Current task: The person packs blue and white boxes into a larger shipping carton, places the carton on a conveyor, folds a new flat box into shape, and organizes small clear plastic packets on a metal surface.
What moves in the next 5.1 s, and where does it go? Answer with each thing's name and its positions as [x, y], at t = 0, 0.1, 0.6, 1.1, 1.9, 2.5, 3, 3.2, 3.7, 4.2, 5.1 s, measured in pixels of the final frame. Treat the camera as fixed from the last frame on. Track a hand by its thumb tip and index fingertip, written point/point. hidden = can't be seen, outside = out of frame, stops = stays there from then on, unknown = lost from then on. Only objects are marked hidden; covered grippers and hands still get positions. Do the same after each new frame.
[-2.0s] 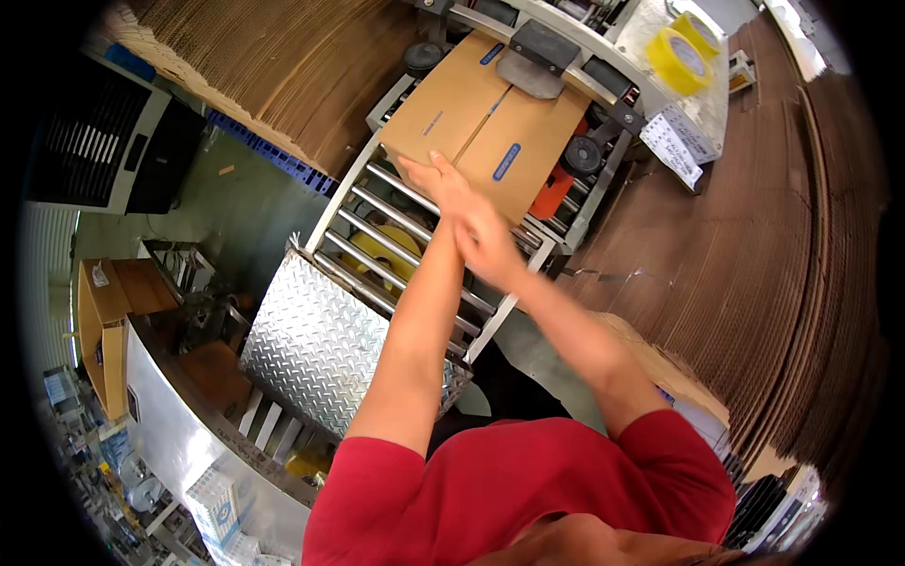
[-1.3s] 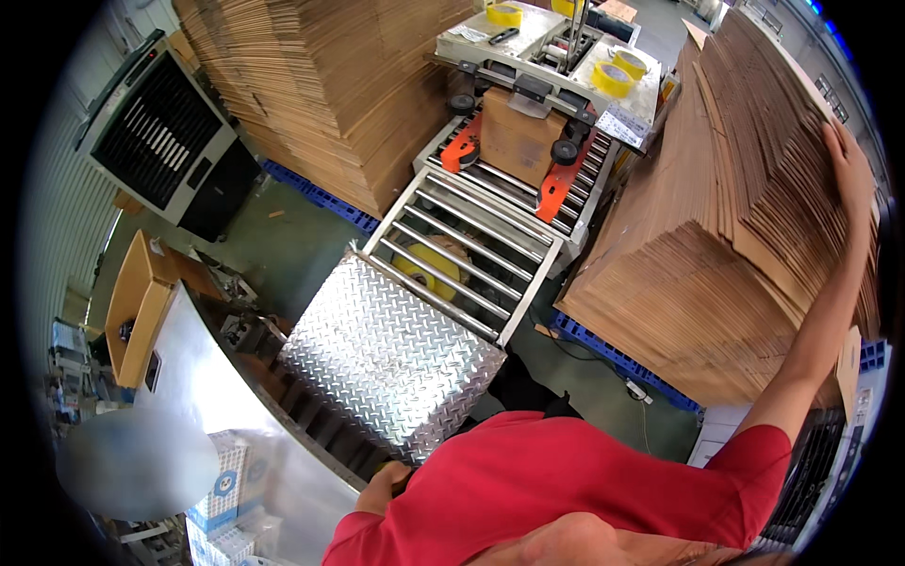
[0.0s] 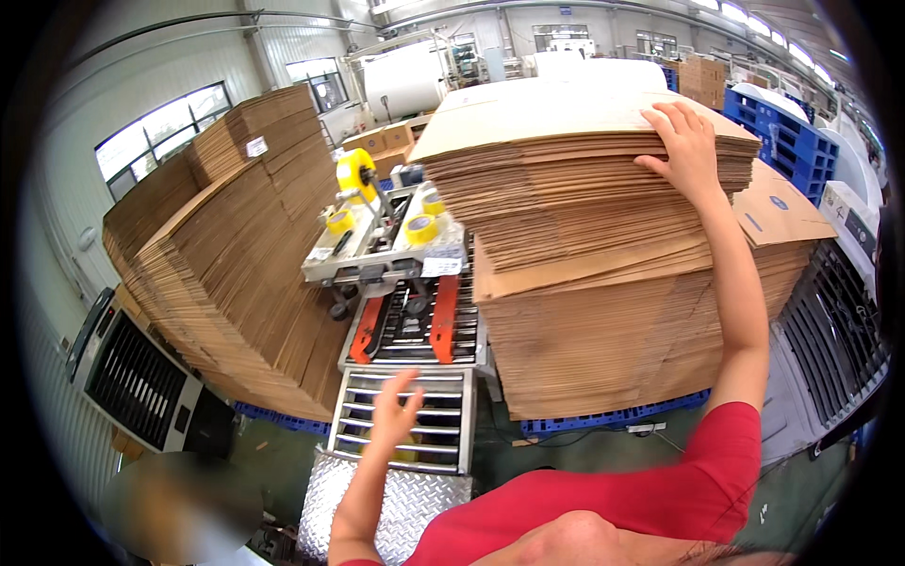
bundle of flattened cardboard cartons: [580, 130] [577, 128] [555, 91] [564, 150] [559, 149] [546, 116] [564, 160] [559, 163] [574, 157] [580, 153] [581, 170]
left hand: [421, 395]/[415, 375] [431, 328]/[427, 306] [493, 277]/[501, 262] [464, 224]/[423, 188] [469, 211]/[456, 147] [457, 159]/[443, 106] [477, 214]/[443, 152] [460, 200]/[407, 149] [461, 209]/[435, 158] [465, 180]/[423, 104] [456, 227]/[452, 202]
right hand: [643, 151]/[646, 113] [651, 153]/[648, 114] [651, 85]/[651, 51] [641, 198]/[643, 135] [640, 181]/[632, 116] [645, 131]/[634, 61] [649, 195]/[649, 129] [654, 175]/[650, 114] [666, 181]/[652, 128] [666, 168]/[656, 125] [746, 169]/[763, 139]

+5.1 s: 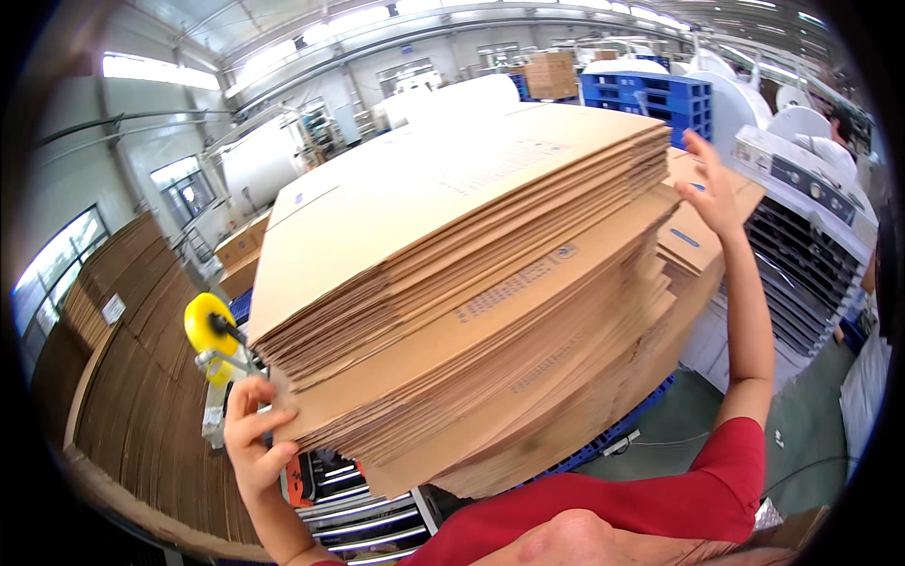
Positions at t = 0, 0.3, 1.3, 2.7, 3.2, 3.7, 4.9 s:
bundle of flattened cardboard cartons: [452, 226] [463, 226] [443, 213] [487, 237] [496, 272] [500, 245] [600, 192]
left hand: [300, 454]/[286, 405] [298, 432]/[282, 407] [317, 427]/[287, 411] [388, 399]/[357, 317] [626, 497]/[657, 442] [366, 450]/[385, 430] [347, 154]/[335, 170]
right hand: [672, 187]/[684, 136] [662, 220]/[658, 198] [660, 147]/[660, 143] [688, 187]/[689, 173] [696, 459]/[727, 392] [759, 418]/[756, 364] [769, 196]/[766, 184]

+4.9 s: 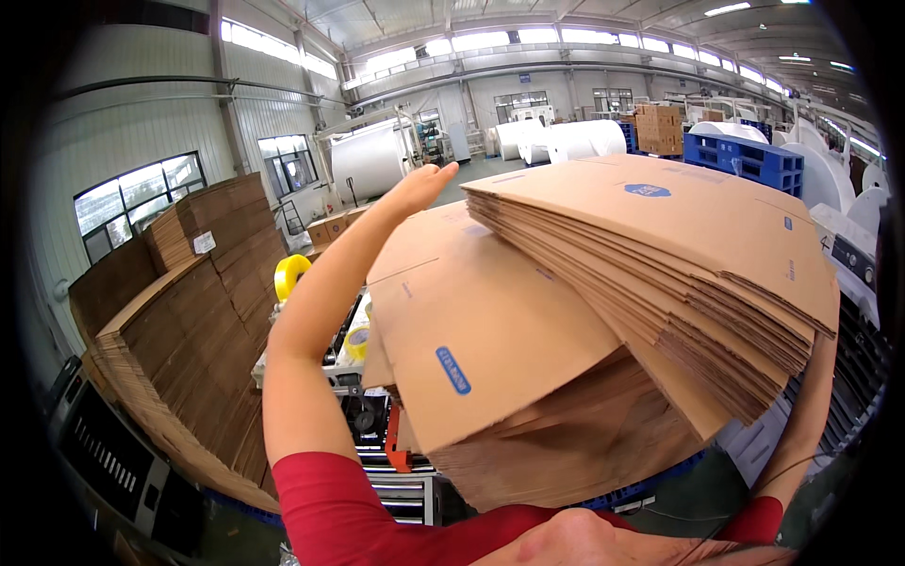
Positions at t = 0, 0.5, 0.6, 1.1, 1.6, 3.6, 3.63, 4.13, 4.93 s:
bundle of flattened cardboard cartons: [658, 248] [644, 252] [636, 258] [643, 250] [529, 219] [539, 232] [526, 238] stops
brown cardboard carton with blue logos: hidden hidden hidden hidden [537, 174] [247, 437] [243, 450] outside outside
left hand: [448, 172]/[434, 183] [434, 190]/[443, 198] [437, 190]/[452, 196] [404, 211]/[424, 216] [266, 274]/[281, 273] unknown
right hand: [814, 272]/[813, 260] [800, 286]/[798, 272] [796, 282]/[794, 269] [781, 255]/[776, 244] [687, 195]/[682, 188] [707, 258]/[708, 244] [709, 260]/[711, 244] [426, 516]/[420, 525] [371, 432]/[329, 395]

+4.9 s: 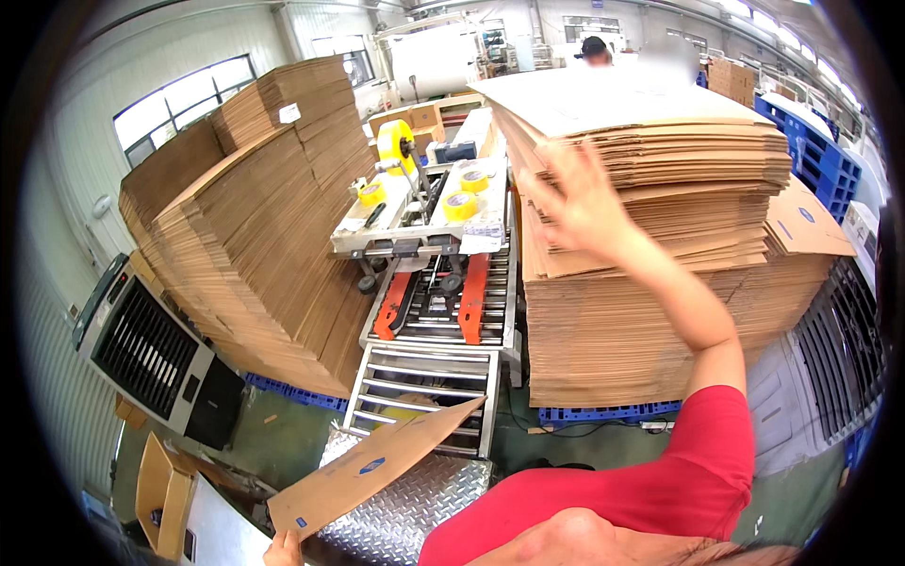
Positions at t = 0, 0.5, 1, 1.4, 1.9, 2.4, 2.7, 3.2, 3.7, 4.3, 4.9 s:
brown cardboard carton with blue logos: [371, 470] [362, 487] [369, 463] [406, 484] [434, 518] [375, 556] [379, 556] [401, 543] [397, 444] [385, 487] [392, 491]
left hand: [294, 541]/[287, 524] outside/[339, 553] outside [418, 524]/[389, 518] [422, 557]/outside outside outside outside [410, 542]/[411, 538] [385, 532]/[369, 524] [410, 553]/[412, 561]
right hand: [536, 239]/[519, 190] [473, 483]/[479, 472] [361, 445]/[325, 430] [408, 447]/[377, 442] [454, 406]/[446, 407] [413, 521]/[390, 525] [439, 559]/outside [388, 502]/[358, 499] [413, 362]/[407, 380] [424, 428]/[396, 419] [421, 431]/[410, 433]

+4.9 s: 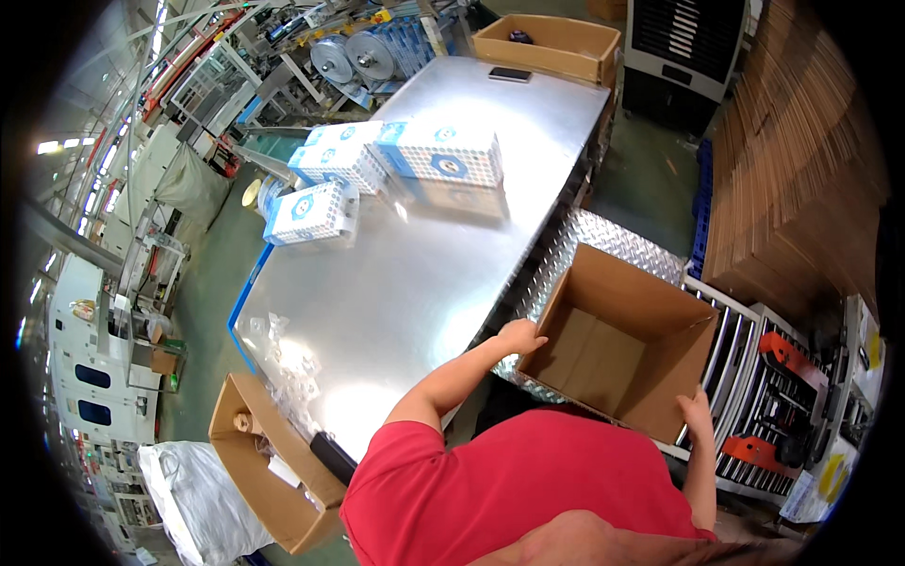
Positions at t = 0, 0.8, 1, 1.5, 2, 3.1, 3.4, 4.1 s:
brown cardboard carton with blue logos: [619, 344] [589, 346] stops
blue and white tissue pack: [441, 156] [459, 242] [454, 264] [458, 280] [485, 288] [589, 342] [568, 379] [606, 369]
blue and white tissue pack: [339, 161] [339, 161] [333, 169] [405, 254] [393, 238] [561, 377] [541, 367] [475, 335]
blue and white tissue pack: [348, 137] [348, 137] [348, 137] [348, 137] [348, 137] [348, 137] [348, 137] [459, 262]
left hand: [540, 337]/[528, 333] [433, 185]/[436, 160] [358, 141]/[342, 137] [388, 284]/[394, 269] [402, 261]/[392, 216] [541, 387]/[552, 372] [422, 202]/[426, 192] [329, 247]/[330, 260]
right hand: [677, 397]/[677, 380] [545, 279]/[523, 244] [463, 279]/[424, 266] [467, 285]/[428, 271] [559, 339]/[568, 270] [588, 350]/[565, 322] [565, 367]/[561, 340] [470, 266]/[433, 249]

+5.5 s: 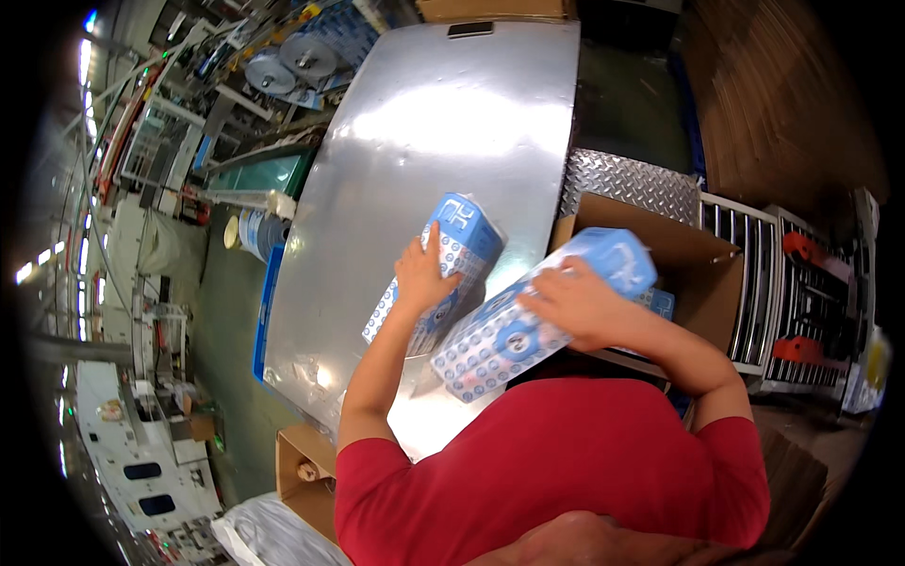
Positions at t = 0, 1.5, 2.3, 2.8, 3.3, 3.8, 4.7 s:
blue and white tissue pack: [537, 314] [624, 279] [617, 282] [617, 282] [617, 282] hidden hidden
blue and white tissue pack: [436, 276] [631, 335] [605, 315] [610, 316] [593, 324] stops
small clear plastic packets: [328, 396] [328, 396] [357, 410] [365, 403] [317, 380] [335, 384] [366, 382]
left hand: [455, 275]/[431, 225] [603, 332]/[604, 322] [376, 410]/[350, 416] [390, 404]/[372, 402] [317, 369]/[286, 379] [326, 356]/[304, 359] [345, 346]/[329, 332]
right hand: [560, 325]/[529, 296] [635, 281]/[611, 262] [639, 321]/[631, 296] [644, 317]/[634, 296] [577, 268]/[560, 254] [595, 287]/[577, 272] [485, 320]/[463, 316]

